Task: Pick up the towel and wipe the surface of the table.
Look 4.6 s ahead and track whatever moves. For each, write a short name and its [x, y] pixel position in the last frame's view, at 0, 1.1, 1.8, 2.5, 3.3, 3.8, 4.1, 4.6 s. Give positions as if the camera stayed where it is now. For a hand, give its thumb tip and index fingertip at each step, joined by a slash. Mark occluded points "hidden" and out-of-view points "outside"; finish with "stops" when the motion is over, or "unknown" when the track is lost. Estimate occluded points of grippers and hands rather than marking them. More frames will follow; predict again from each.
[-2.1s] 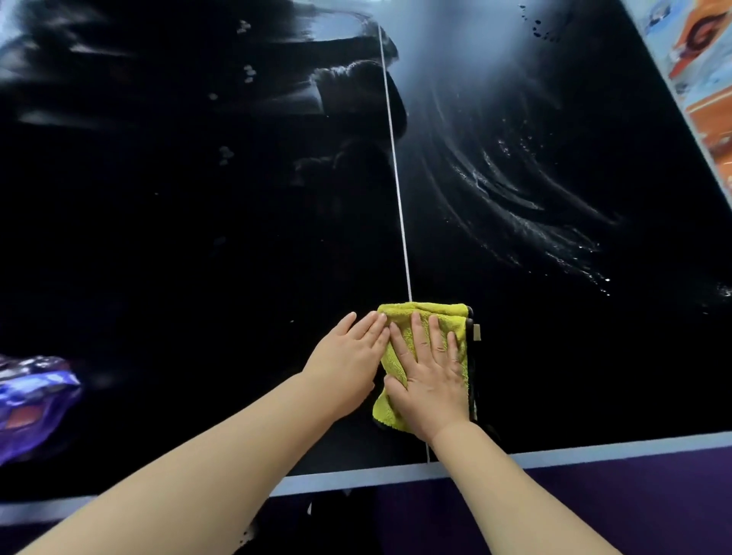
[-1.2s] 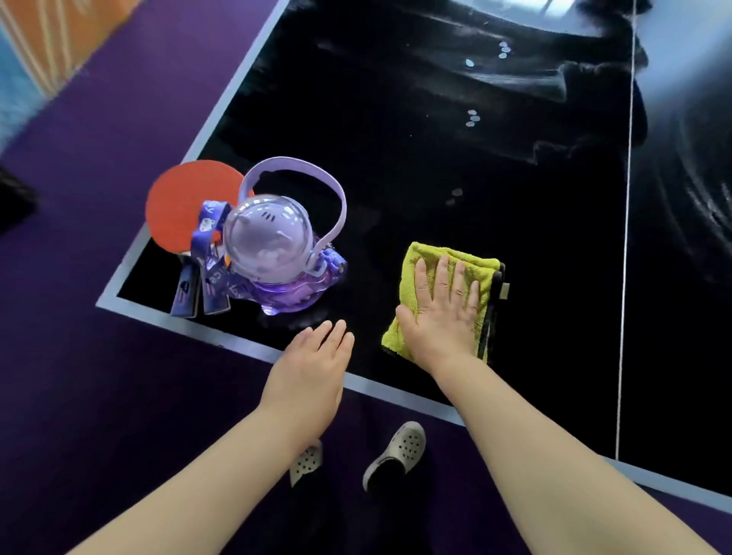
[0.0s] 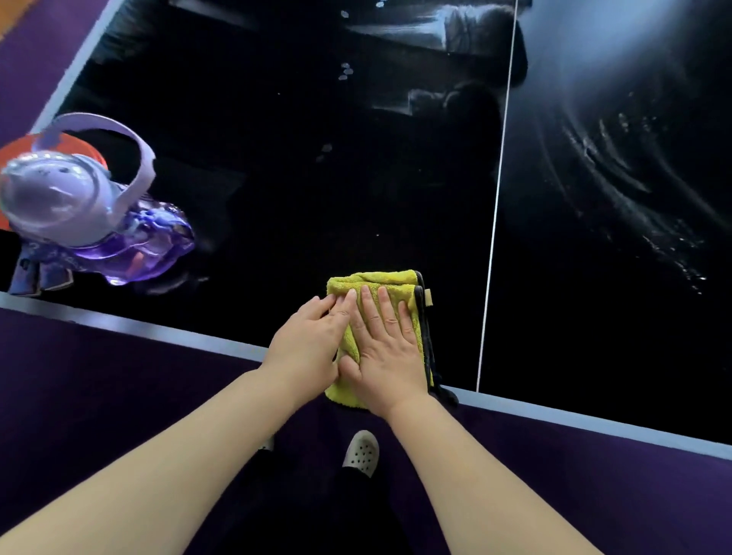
yellow-green towel with dark trim: [379, 338] [324, 350] [243, 258] [322, 143] [450, 126] [440, 284] [425, 361] [416, 264]
left hand: [347, 337]/[356, 274] [253, 380]/[270, 316] [180, 349]/[195, 290] [291, 250]/[287, 204] [360, 253]/[352, 208] [358, 367]/[352, 315] [331, 428]/[321, 370] [306, 373]/[300, 319]
right hand: [341, 348]/[354, 291] [283, 373]/[290, 315] [199, 263]/[213, 216] [290, 155]/[280, 113] [431, 138]/[414, 105] [415, 301]/[399, 253] [390, 367]/[396, 311] [374, 252]/[410, 219]

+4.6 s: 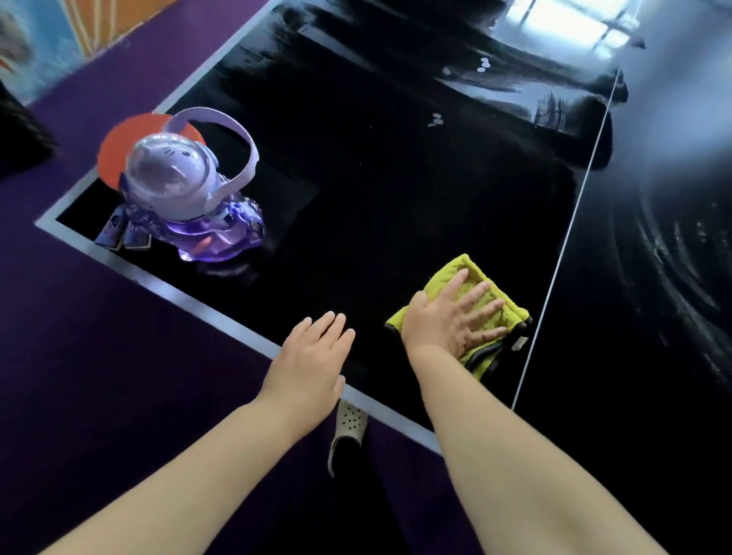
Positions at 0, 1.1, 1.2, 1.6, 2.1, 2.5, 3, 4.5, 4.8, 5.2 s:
yellow-green towel with dark trim: [462, 318] [491, 144] [476, 159] [416, 260] [347, 337] [378, 260] [427, 146] [308, 262] [369, 250] [372, 234]
left hand: [331, 394]/[339, 340] [367, 269]/[370, 228] [364, 276]/[368, 233] [322, 316]/[335, 265] [195, 317]/[224, 263] [234, 145]/[265, 137] [313, 71]/[331, 64] [229, 90]/[260, 77] [282, 86]/[311, 80] [307, 89]/[334, 91]
right hand: [424, 295]/[467, 273] [464, 155]/[455, 120] [451, 175]/[438, 137] [386, 278]/[377, 228] [309, 323]/[349, 277] [340, 225]/[390, 216] [397, 118]/[438, 114] [294, 248]/[336, 224] [354, 226]/[398, 216] [366, 222]/[404, 200]

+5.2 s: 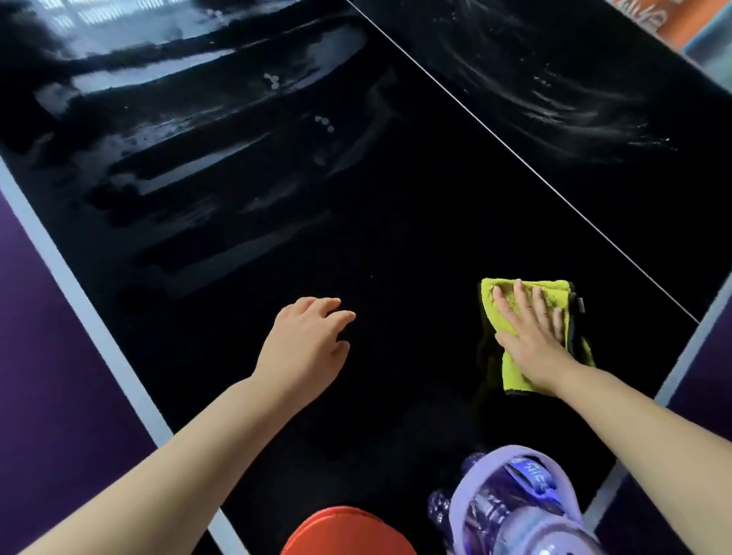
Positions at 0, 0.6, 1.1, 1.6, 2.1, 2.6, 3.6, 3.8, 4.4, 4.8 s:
yellow-green towel with dark trim: [533, 335] [363, 243] [271, 247] [389, 368] [365, 370] [158, 223] [251, 407] [250, 438] [147, 388] [72, 219]
left hand: [345, 333]/[354, 300] [191, 238]/[210, 214] [197, 259]/[216, 218] [273, 336]/[309, 299] [213, 295]/[251, 272] [85, 182]/[126, 155] [163, 355]/[204, 346] [141, 360]/[187, 352] [71, 298]/[116, 281] outside/[40, 138]
right hand: [498, 332]/[495, 286] [331, 226]/[354, 190] [237, 234]/[262, 196] [365, 337]/[406, 308] [343, 336]/[388, 309] [136, 199]/[172, 168] [227, 378]/[282, 349] [227, 401]/[292, 375] [137, 352]/[201, 335] [75, 201]/[112, 175]

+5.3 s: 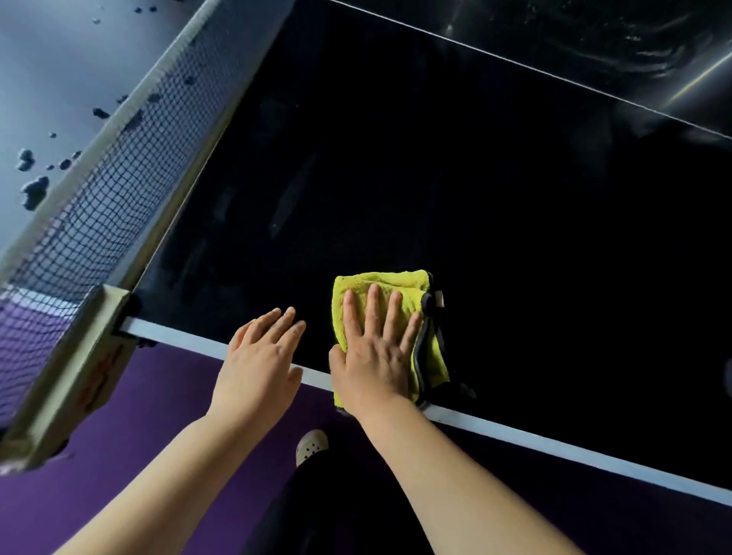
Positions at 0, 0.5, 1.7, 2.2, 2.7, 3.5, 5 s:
yellow-green towel with dark trim: [385, 338] [406, 320] [595, 241] [412, 256] [472, 218] [609, 181] [586, 144]
left hand: [291, 383]/[296, 328] [323, 365]/[329, 309] [453, 298]/[458, 250] [356, 282]/[341, 230] [438, 219]/[428, 169] [491, 224]/[486, 183] [533, 167]/[535, 126]
right hand: [334, 337]/[353, 284] [368, 319]/[373, 269] [556, 229]/[571, 200] [375, 267]/[362, 230] [444, 219]/[433, 194] [578, 173]/[594, 140] [561, 137]/[567, 105]

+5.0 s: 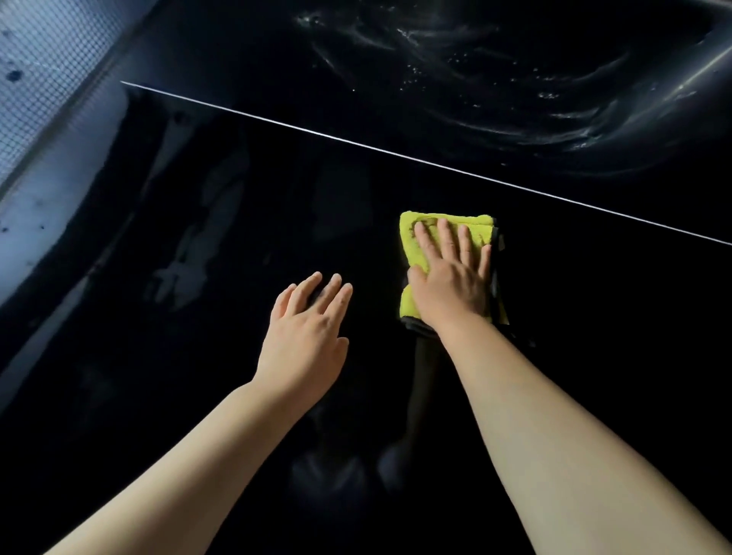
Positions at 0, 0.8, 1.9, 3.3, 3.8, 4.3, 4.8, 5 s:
yellow-green towel with dark trim: [450, 271] [316, 260] [429, 208] [135, 111] [18, 199] [83, 200] [202, 181] [188, 210]
left hand: [348, 332]/[350, 273] [168, 331]/[162, 269] [310, 272]/[317, 216] outside outside outside [20, 391]/[5, 332] [8, 410]/outside
right hand: [416, 262]/[422, 218] [276, 257]/[278, 207] [399, 199]/[403, 161] [94, 113]/[98, 77] outside [62, 222]/[33, 177] [177, 189]/[162, 143] [160, 218]/[144, 170]

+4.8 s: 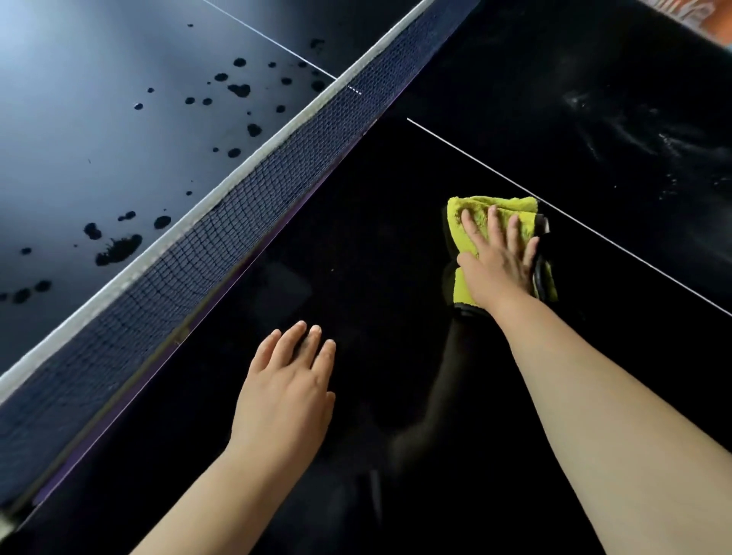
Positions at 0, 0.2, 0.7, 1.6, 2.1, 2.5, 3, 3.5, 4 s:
yellow-green towel with dark trim: [495, 254] [483, 281] [327, 314] [127, 491] [374, 363] [322, 445] outside outside [409, 514]
left hand: [319, 417]/[316, 354] [315, 437]/[314, 368] [158, 498]/[152, 426] outside outside/[134, 510] outside outside outside outside
right hand: [465, 252]/[467, 206] [448, 277]/[451, 229] [284, 319]/[281, 264] [82, 520]/[57, 448] [322, 373]/[352, 309] [279, 449]/[281, 385] outside outside [373, 523]/[374, 458]

